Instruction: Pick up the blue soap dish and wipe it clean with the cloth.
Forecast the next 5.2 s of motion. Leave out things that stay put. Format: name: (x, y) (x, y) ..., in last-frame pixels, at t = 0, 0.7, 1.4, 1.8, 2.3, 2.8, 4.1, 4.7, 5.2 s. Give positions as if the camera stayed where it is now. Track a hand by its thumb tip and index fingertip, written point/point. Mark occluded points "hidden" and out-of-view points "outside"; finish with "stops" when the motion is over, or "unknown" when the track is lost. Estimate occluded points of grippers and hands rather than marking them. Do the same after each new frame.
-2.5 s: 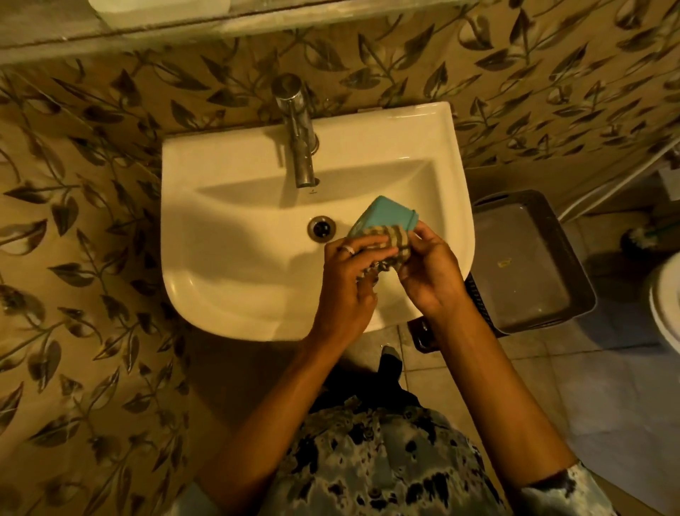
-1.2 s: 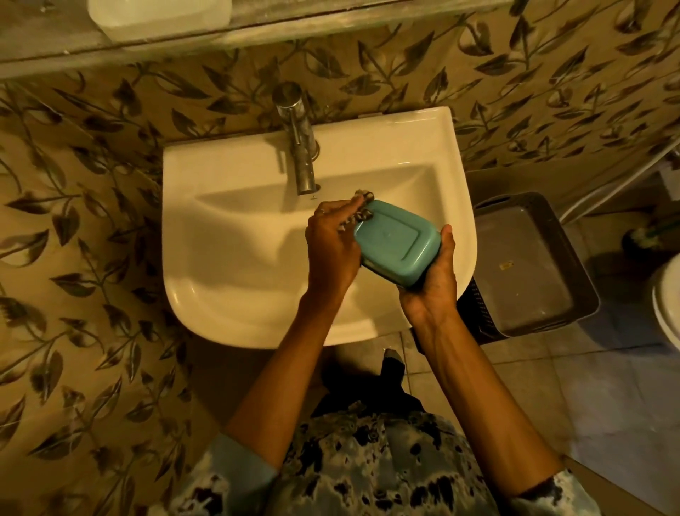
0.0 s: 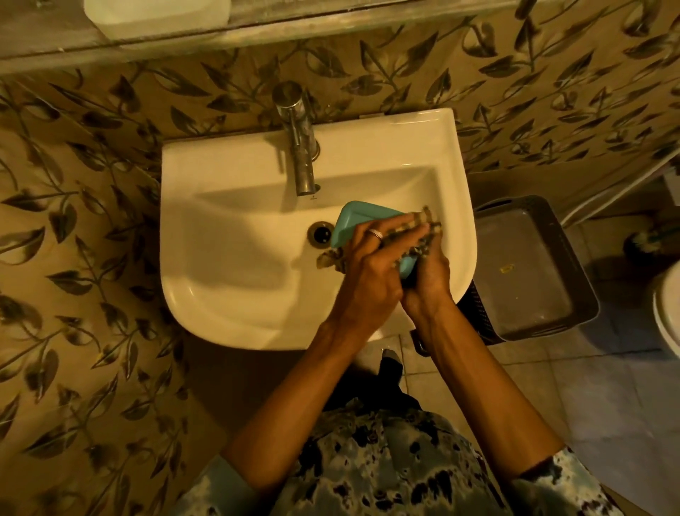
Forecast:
blue soap dish: (374, 234) (388, 251) (411, 237) (402, 236) (413, 241) (424, 241) (446, 231) (438, 229) (466, 252)
checked cloth: (395, 240) (352, 296) (347, 223) (400, 281) (408, 280) (406, 241) (421, 248) (424, 281) (417, 256)
left hand: (399, 253)/(422, 223) (360, 227)/(377, 232) (351, 222)/(345, 197) (419, 251)/(424, 245) (425, 250)/(418, 240) (393, 207)/(413, 218) (403, 254)/(416, 242) (458, 250)/(465, 236) (401, 271)/(407, 253)
right hand: (429, 223)/(406, 224) (394, 278)/(401, 255) (403, 272)/(443, 203) (395, 269)/(425, 213) (400, 275)/(438, 216) (393, 276)/(444, 212) (432, 268)/(451, 195) (433, 264)/(450, 192) (468, 290)/(451, 206)

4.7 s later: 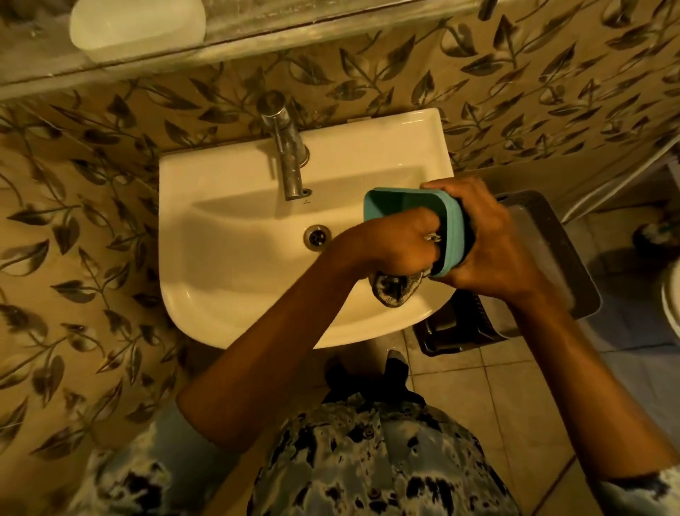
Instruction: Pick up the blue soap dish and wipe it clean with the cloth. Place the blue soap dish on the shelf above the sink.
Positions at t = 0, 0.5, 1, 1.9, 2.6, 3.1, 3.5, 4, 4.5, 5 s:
blue soap dish: (415, 228) (442, 249) (416, 236) (407, 241) (341, 94) outside outside outside outside outside
checked cloth: (401, 279) (396, 254) (366, 290) (253, 158) (181, 167) (181, 167) (181, 167) (181, 167) (181, 167) (190, 138)
left hand: (435, 248)/(445, 234) (384, 270)/(391, 253) (396, 265)/(415, 253) (244, 169)/(249, 158) (315, 173)/(251, 50) outside outside (247, 6)/outside (220, 213)/(217, 202) (241, 173)/(219, 146)
right hand: (412, 262)/(425, 191) (444, 286)/(426, 204) (415, 275)/(409, 194) (420, 278)/(427, 191) (355, 133)/outside outside outside outside (369, 140)/(405, 77) (333, 240)/(337, 207)

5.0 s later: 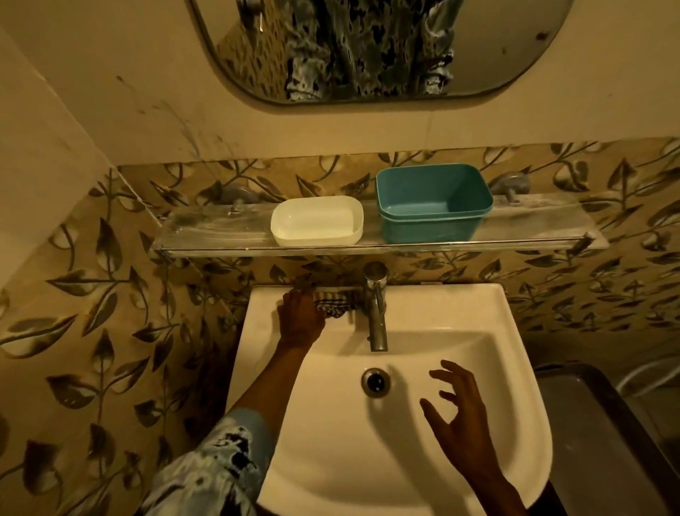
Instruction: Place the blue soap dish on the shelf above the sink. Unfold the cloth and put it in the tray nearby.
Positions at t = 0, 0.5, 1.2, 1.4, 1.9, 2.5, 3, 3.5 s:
checked cloth: (330, 303) (339, 359) (499, 453) (520, 459) (571, 459) (646, 420) outside outside
left hand: (326, 315)/(311, 289) (342, 345)/(346, 310) (452, 346)/(445, 343) (462, 323)/(469, 317) (458, 314)/(462, 267) (491, 321)/(495, 282) (659, 367)/(650, 367) (621, 369)/(630, 375)
right hand: (418, 402)/(430, 371) (379, 352)/(378, 334) (447, 350)/(457, 333) (470, 381)/(470, 314) (530, 360)/(516, 344) (618, 337)/(610, 320) outside outside

